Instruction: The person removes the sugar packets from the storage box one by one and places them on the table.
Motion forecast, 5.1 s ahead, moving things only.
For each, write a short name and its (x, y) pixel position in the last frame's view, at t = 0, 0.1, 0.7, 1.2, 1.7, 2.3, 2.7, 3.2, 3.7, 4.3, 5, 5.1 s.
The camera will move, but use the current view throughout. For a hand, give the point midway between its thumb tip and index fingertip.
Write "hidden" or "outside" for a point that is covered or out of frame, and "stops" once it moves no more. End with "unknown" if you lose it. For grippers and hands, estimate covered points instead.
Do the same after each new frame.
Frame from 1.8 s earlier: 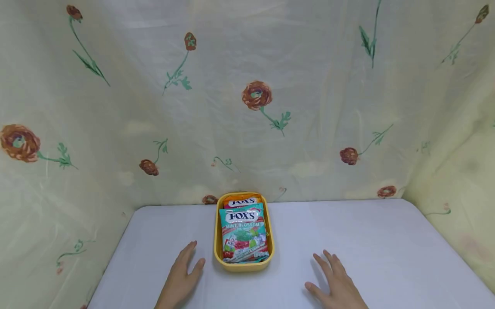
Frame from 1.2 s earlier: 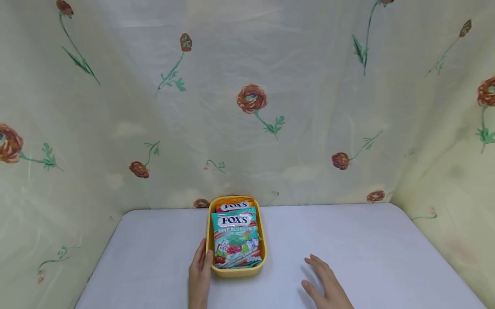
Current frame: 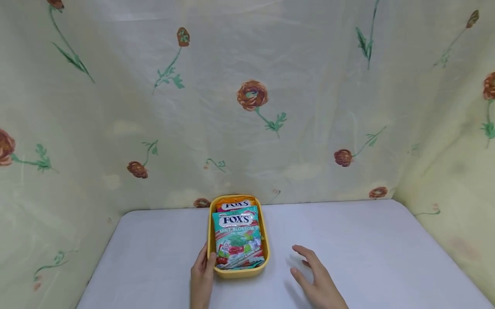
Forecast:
right hand: (297, 250) (296, 249) (287, 242) (280, 239) (274, 237) (268, 237) (262, 238) (257, 238) (251, 239) (255, 234) (251, 237) (250, 237)

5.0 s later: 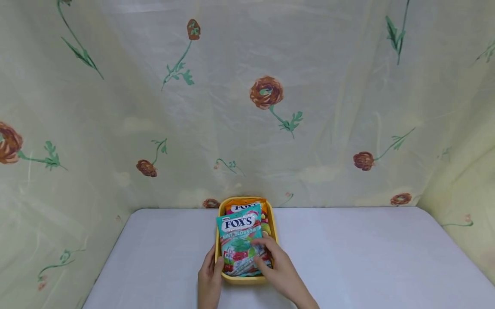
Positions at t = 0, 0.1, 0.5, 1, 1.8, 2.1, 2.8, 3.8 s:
teal Fox's Mint Blossom candy packet: (242, 240) (241, 241) (240, 240) (242, 238) (248, 236) (253, 234) (261, 230) (266, 228)
right hand: (261, 243) (260, 243) (259, 242) (264, 239) (272, 230) (276, 228) (283, 224) (290, 222)

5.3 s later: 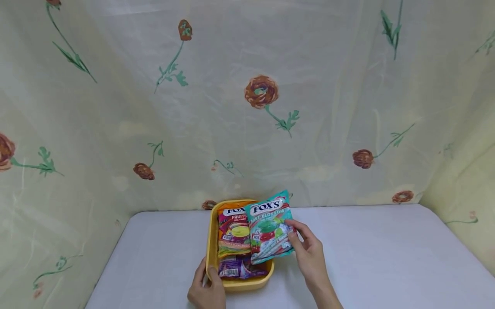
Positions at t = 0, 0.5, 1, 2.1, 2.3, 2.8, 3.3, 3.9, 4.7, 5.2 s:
teal Fox's Mint Blossom candy packet: (270, 227) (274, 226) (278, 225) (288, 223) (289, 223) (294, 223) (294, 225) (293, 229) (292, 235) (292, 236)
right hand: (295, 221) (298, 220) (303, 219) (314, 216) (315, 215) (318, 215) (317, 217) (315, 220) (316, 226) (317, 229)

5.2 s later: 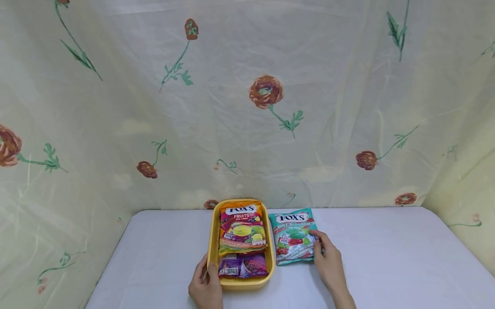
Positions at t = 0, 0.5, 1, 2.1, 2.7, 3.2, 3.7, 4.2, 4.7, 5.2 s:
right hand: (319, 230) (320, 233) (321, 234) (329, 242) (312, 237) (298, 225) (287, 222) (275, 219) (267, 219) (257, 218)

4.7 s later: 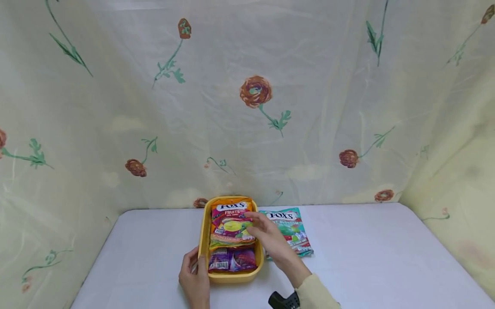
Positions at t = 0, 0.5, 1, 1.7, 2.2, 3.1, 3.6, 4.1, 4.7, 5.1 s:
orange Fox's Fruits candy packet: (233, 224) (233, 224) (232, 223) (229, 222) (227, 220) (227, 221) (228, 220) (231, 220) (237, 219) (242, 218)
right hand: (256, 215) (247, 215) (244, 217) (246, 212) (244, 210) (248, 207) (247, 206) (250, 206) (256, 205) (262, 205)

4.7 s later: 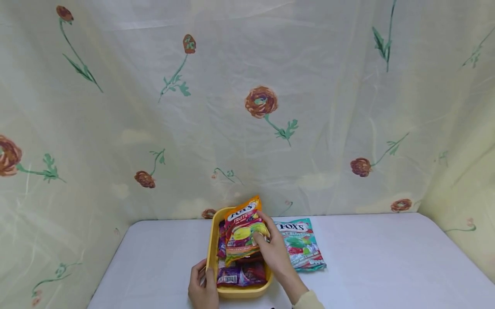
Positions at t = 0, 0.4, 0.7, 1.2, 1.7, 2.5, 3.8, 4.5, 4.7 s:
orange Fox's Fruits candy packet: (245, 230) (250, 229) (254, 229) (263, 231) (266, 237) (269, 232) (286, 227) (297, 223) (300, 222)
right hand: (265, 216) (270, 215) (274, 216) (282, 218) (286, 224) (290, 220) (307, 215) (318, 213) (321, 213)

